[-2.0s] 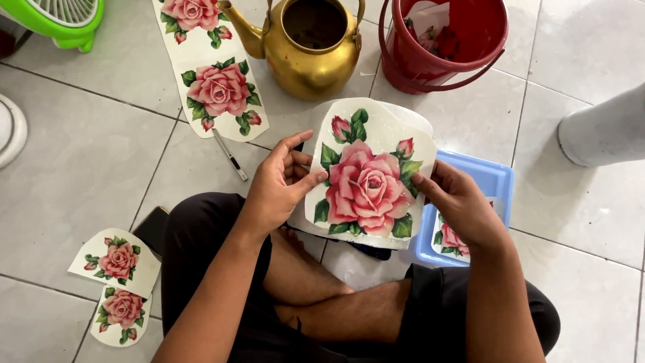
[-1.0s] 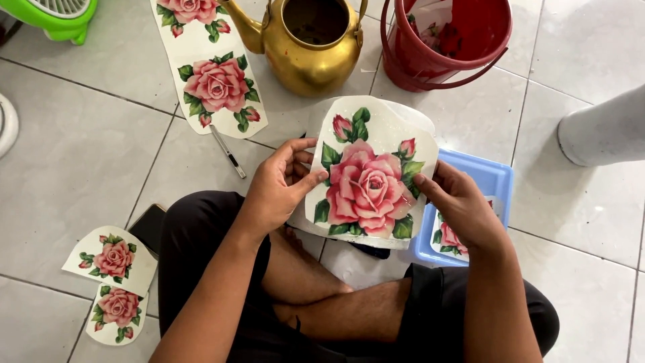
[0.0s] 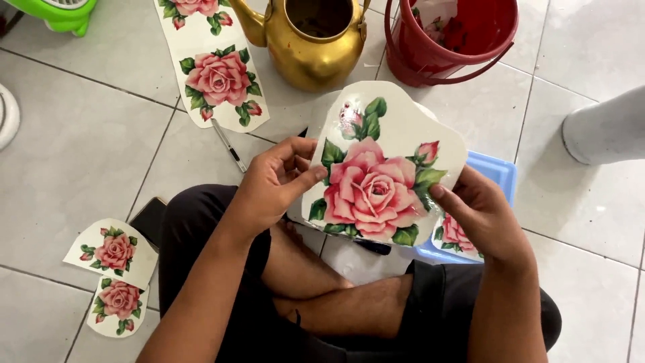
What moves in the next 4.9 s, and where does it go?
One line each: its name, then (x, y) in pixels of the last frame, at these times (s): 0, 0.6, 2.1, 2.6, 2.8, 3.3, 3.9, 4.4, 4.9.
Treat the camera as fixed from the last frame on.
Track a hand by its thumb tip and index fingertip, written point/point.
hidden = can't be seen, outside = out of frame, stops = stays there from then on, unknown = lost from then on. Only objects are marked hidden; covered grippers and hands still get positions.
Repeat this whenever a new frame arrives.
left hand: (323, 173)/(321, 151) (331, 163)/(333, 144) (393, 266)/(395, 232) (389, 271)/(395, 237) (400, 264)/(415, 238) (394, 271)/(401, 249) (395, 280)/(408, 257) (345, 272)/(334, 225) (317, 219)/(308, 185)
right hand: (435, 190)/(419, 168) (462, 162)/(435, 147) (393, 89)/(389, 104) (393, 87)/(387, 98) (391, 86)/(387, 100) (396, 87)/(396, 102) (398, 86)/(395, 101) (400, 87)/(397, 103) (396, 86)/(408, 105)

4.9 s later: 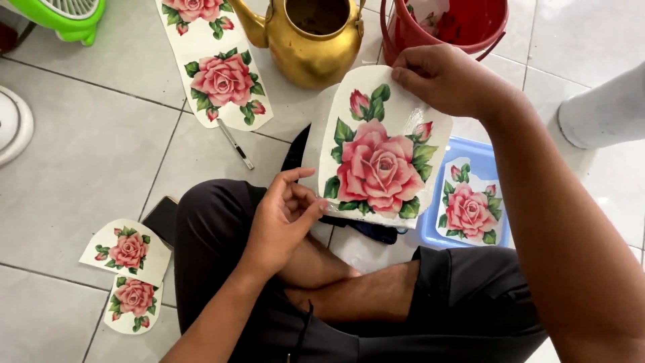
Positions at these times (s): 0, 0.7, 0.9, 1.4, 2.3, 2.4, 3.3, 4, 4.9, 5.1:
left hand: (325, 203)/(315, 173) (321, 208)/(313, 178) (382, 258)/(395, 231) (399, 251)/(405, 243) (384, 266)/(393, 233) (389, 270)/(396, 234) (394, 269)/(402, 228) (395, 269)/(399, 230) (347, 236)/(334, 198) (321, 208)/(299, 169)
right hand: (395, 75)/(407, 93) (392, 76)/(399, 90) (392, 76)/(401, 92) (395, 75)/(397, 88) (399, 71)/(396, 80) (399, 70)/(398, 80) (387, 91)/(405, 94) (392, 77)/(391, 86) (387, 68)/(387, 78) (385, 68)/(386, 77)

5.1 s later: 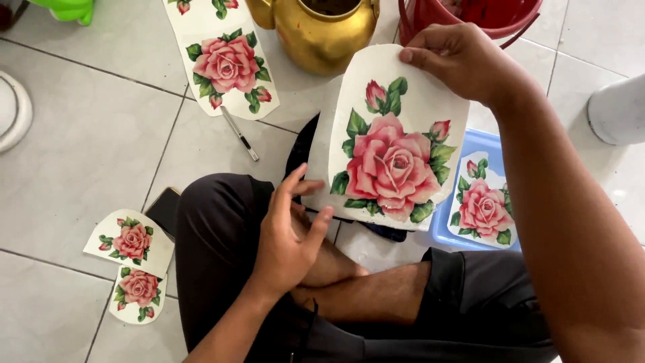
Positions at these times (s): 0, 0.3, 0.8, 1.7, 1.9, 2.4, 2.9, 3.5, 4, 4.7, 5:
left hand: (329, 210)/(305, 166) (333, 200)/(312, 160) (329, 202)/(304, 161) (412, 236)/(420, 223) (423, 242)/(425, 221) (421, 230)/(426, 214) (426, 246)/(430, 216) (414, 261)/(423, 228) (369, 276)/(368, 232) (378, 301)/(375, 241) (376, 305)/(370, 232)
right hand: (404, 54)/(405, 64) (403, 53)/(407, 66) (402, 53)/(405, 62) (399, 50)/(408, 64) (399, 51)/(409, 65) (397, 50)/(405, 62) (397, 50)/(406, 62) (396, 50)/(407, 64) (399, 41)/(408, 51) (401, 37)/(408, 48) (400, 36)/(406, 44)

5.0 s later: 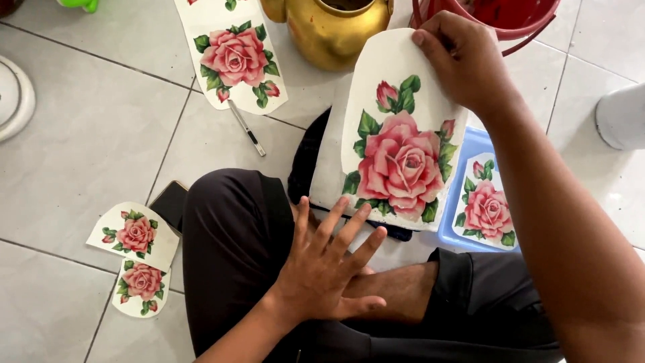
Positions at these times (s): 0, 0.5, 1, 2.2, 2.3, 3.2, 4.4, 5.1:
left hand: (387, 305)/(383, 232) (391, 306)/(390, 230) (396, 271)/(394, 229) (427, 267)/(430, 217) (386, 258)/(384, 212) (378, 251)/(378, 210) (418, 268)/(421, 217) (422, 269)/(423, 212)
right hand: (418, 33)/(423, 42) (418, 32)/(423, 42) (416, 34)/(422, 45) (416, 33)/(423, 44) (417, 31)/(425, 46) (420, 26)/(427, 40) (417, 23)/(423, 36) (427, 6)/(435, 22)

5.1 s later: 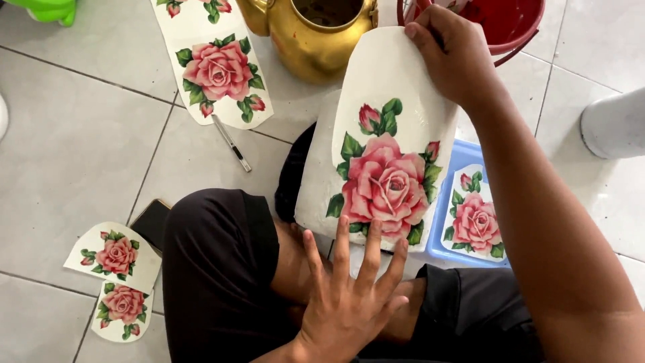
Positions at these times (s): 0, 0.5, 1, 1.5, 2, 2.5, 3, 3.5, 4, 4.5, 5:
left hand: (410, 293)/(409, 239) (412, 297)/(411, 243) (427, 336)/(415, 248) (433, 343)/(420, 251) (430, 336)/(417, 248) (425, 331)/(412, 247) (338, 115)/(319, 82) (367, 115)/(345, 78) (348, 111)/(330, 78) (347, 173)/(360, 143) (362, 183)/(360, 140)
right hand: (411, 26)/(420, 42) (537, 63)/(533, 38) (446, 212)/(447, 192) (441, 212)/(445, 191) (450, 205)/(445, 185) (473, 149)/(463, 114) (460, 140)/(453, 139) (450, 144)/(451, 147) (475, 140)/(459, 125) (457, 197)/(450, 179) (444, 204)/(448, 180)

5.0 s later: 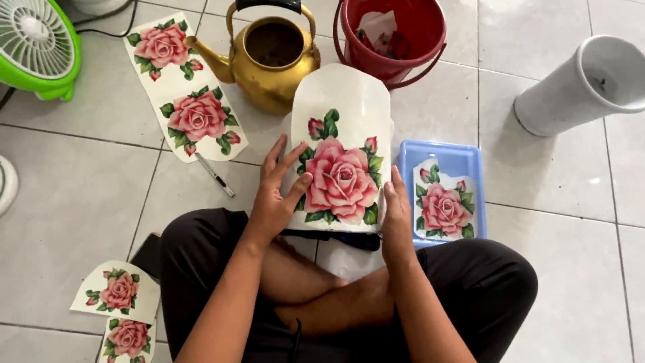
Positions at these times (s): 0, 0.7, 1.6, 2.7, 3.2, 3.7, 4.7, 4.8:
left hand: (313, 176)/(306, 144) (370, 236)/(378, 184) (378, 236)/(383, 183) (322, 235)/(326, 224) (320, 234)/(319, 214) stops
right hand: (384, 184)/(390, 167) (370, 203)/(395, 181) (388, 211)/(394, 189) (332, 253)/(345, 213) (334, 264)/(343, 225) (328, 267)/(344, 221) (377, 215)/(382, 177) (366, 220)/(369, 181)

